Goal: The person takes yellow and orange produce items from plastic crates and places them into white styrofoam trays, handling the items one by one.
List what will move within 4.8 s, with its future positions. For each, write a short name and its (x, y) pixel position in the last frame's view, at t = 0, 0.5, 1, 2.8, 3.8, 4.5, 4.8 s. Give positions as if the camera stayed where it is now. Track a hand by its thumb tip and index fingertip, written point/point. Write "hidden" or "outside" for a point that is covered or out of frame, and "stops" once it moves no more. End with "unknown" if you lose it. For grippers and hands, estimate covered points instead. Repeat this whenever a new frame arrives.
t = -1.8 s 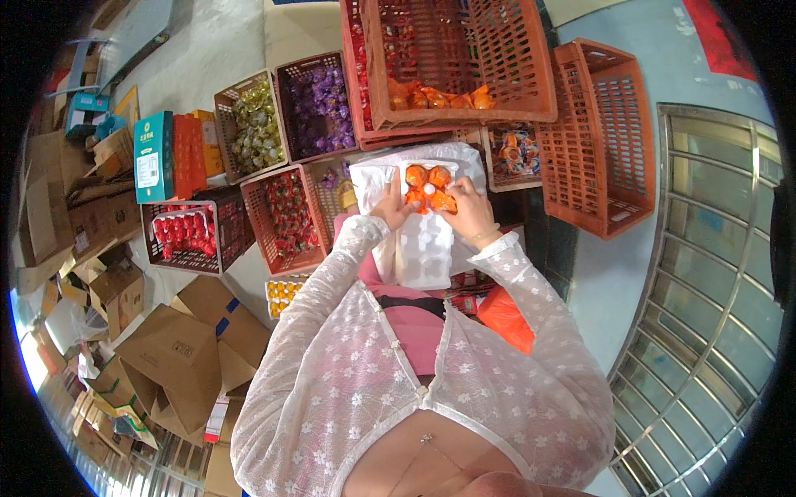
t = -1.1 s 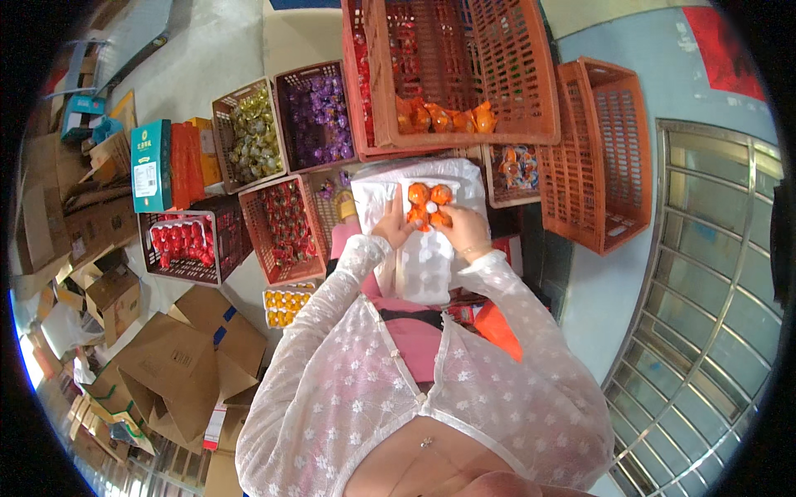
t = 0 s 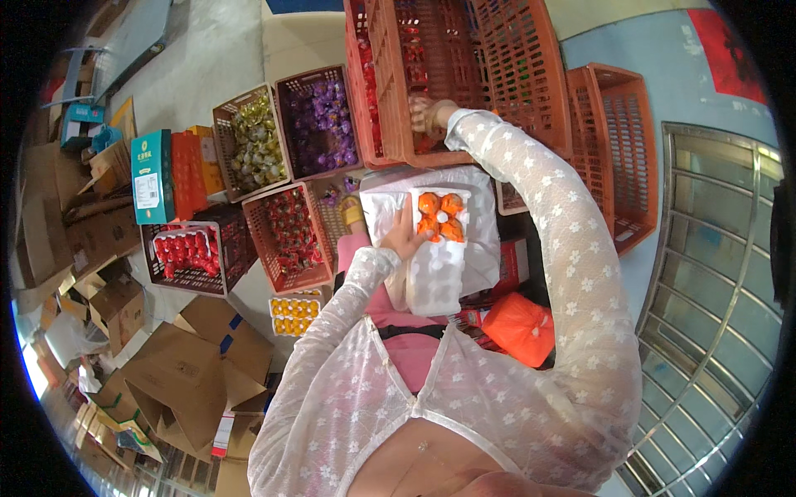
orange wrapped produce item: hidden (498, 164) (426, 250) stops
left hand: (430, 233)/(406, 195) (418, 232)/(398, 206) (415, 245)/(404, 221) (429, 256)/(402, 222) (421, 241)/(398, 212) (422, 244)/(401, 215) (426, 252)/(401, 222)
right hand: (430, 129)/(413, 116) (508, 178)/(495, 156) (429, 256)/(431, 243) (410, 101)/(416, 86) (451, 256)/(458, 241) (454, 248)/(456, 247) (467, 146)/(473, 150)

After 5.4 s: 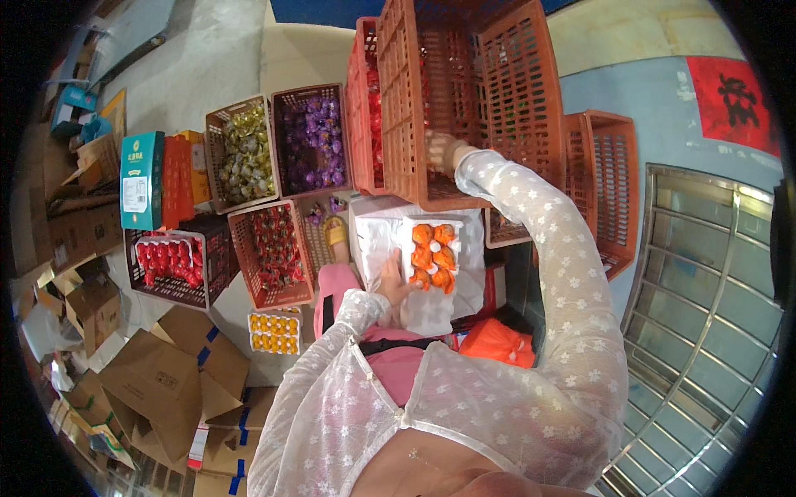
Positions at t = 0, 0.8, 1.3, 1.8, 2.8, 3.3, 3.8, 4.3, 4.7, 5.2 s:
orange wrapped produce item: hidden hidden hidden hidden hidden hidden (506, 149) (450, 301) (435, 291) (434, 290)
left hand: (419, 284)/(395, 249) (410, 269)/(392, 240) (412, 271)/(393, 241) (403, 269)/(397, 272) (416, 304)/(397, 281) (422, 304)/(402, 279) (422, 298)/(399, 272) (416, 288)/(402, 266) (412, 285)/(394, 265) (414, 289)/(395, 267)
right hand: (430, 162)/(412, 149) (431, 299)/(436, 284) (430, 304)/(437, 286) (420, 303)/(430, 293) (437, 287)/(438, 285) (470, 172)/(445, 173) (516, 168)/(519, 115) (452, 309)/(456, 294) (440, 297)/(443, 288) (436, 293)/(435, 289)

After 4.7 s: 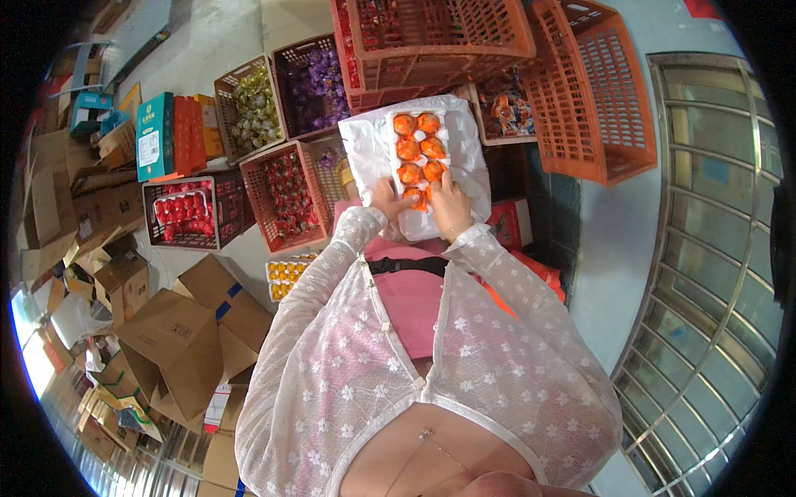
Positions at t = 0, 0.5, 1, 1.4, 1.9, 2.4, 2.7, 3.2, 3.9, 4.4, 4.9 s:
orange wrapped produce item: hidden hidden hidden (454, 72) (443, 65) (482, 66) (442, 204) (427, 220) (413, 220) stops
orange wrapped produce item: hidden hidden hidden hidden (450, 49) (450, 49) (450, 49) (450, 49) (450, 49) (450, 49) (471, 69)
left hand: (414, 199)/(395, 183) (415, 204)/(396, 184) (419, 211)/(399, 187) (425, 216)/(402, 192) (426, 214)/(403, 190) (421, 203)/(401, 183) (403, 196)/(391, 188) (404, 206)/(395, 201) (409, 218)/(396, 205) (411, 221)/(395, 211) (428, 239)/(399, 216)
right hand: (438, 201)/(440, 191) (434, 200)/(434, 195) (458, 65)/(461, 69) (467, 73)/(466, 56) (448, 75)/(448, 55) (510, 69)/(482, 45) (456, 196)/(439, 187) (427, 229)/(431, 210) (416, 224)/(414, 220) (417, 182)/(418, 178) (466, 64)/(480, 50)

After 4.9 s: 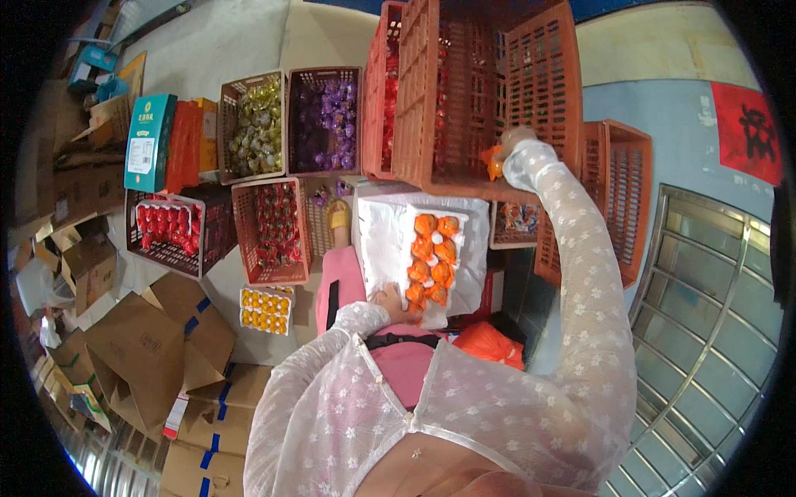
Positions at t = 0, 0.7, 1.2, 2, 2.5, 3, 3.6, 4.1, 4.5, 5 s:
white foam tray with orange items: (430, 268) (430, 268) (430, 268) (430, 268) (430, 268) (430, 268) (430, 268) (430, 268) (426, 266) (378, 304)
empty white foam tray: hidden hidden hidden hidden (491, 446) (499, 442) (485, 422) (515, 401) (490, 273) (433, 315)
orange wrapped produce item: (445, 251) (445, 251) (445, 251) (445, 251) (445, 251) (445, 251) (445, 251) (445, 251) (441, 249) (397, 289)
orange wrapped produce item: (418, 271) (418, 271) (418, 271) (418, 271) (418, 271) (418, 271) (418, 271) (418, 271) (414, 270) (370, 319)
orange wrapped produce item: (442, 273) (442, 273) (442, 273) (442, 273) (442, 273) (442, 273) (442, 273) (442, 273) (438, 271) (394, 311)
orange wrapped produce item: (415, 293) (415, 293) (415, 293) (415, 293) (415, 293) (415, 293) (415, 293) (415, 293) (415, 293) (371, 339)
orange wrapped produce item: (495, 160) (550, 160) (428, 306) (427, 296) (433, 305) (433, 307) (433, 307) (433, 307) (429, 308) hidden
left hand: (418, 319)/(391, 288) (416, 308)/(387, 282) (403, 290)/(384, 267) (403, 284)/(377, 260) (388, 257)/(365, 234) (362, 259)/(345, 245) (348, 283)/(332, 265) (341, 279)/(340, 275) (404, 251)/(385, 234) (390, 301)/(370, 282)
right hand: (495, 160)/(511, 145) (550, 183)/(555, 136) (433, 315)/(434, 300) (426, 299)/(427, 298) (428, 305)/(429, 298) (465, 424)/(471, 426) (455, 421)/(454, 419) (495, 388)/(493, 380) (483, 279)/(475, 267) (444, 312)/(426, 293)

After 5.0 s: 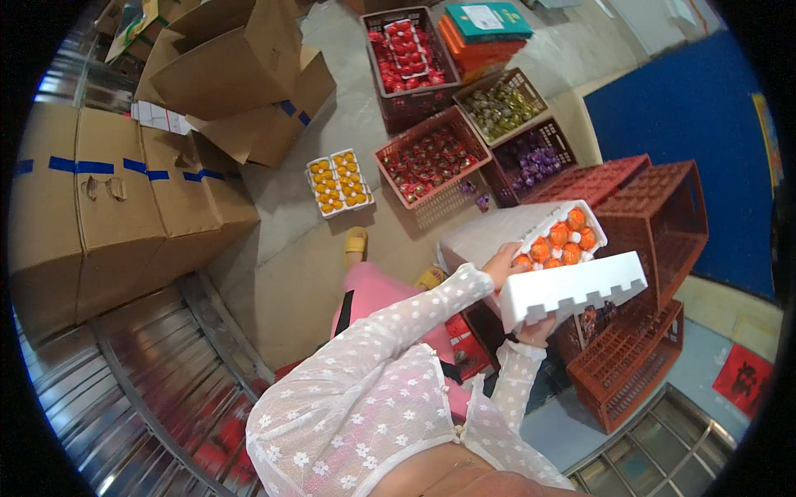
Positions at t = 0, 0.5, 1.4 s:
white foam tray with orange items: (551, 248) (337, 178) (329, 199)
empty white foam tray: (573, 290) (367, 193) (358, 193)
orange wrapped produce item: (571, 253) (346, 171) (333, 186)
orange wrapped produce item: (540, 250) (326, 191) (322, 199)
orange wrapped produce item: (553, 263) (346, 190) (336, 200)
orange wrapped produce item: (522, 262) (327, 208) (325, 212)
left hand: (525, 266)/(519, 245) (342, 215)/(331, 213) (305, 205)/(315, 209)
right hand: (558, 305)/(549, 286) (366, 216)/(362, 217) (365, 191)/(371, 184)

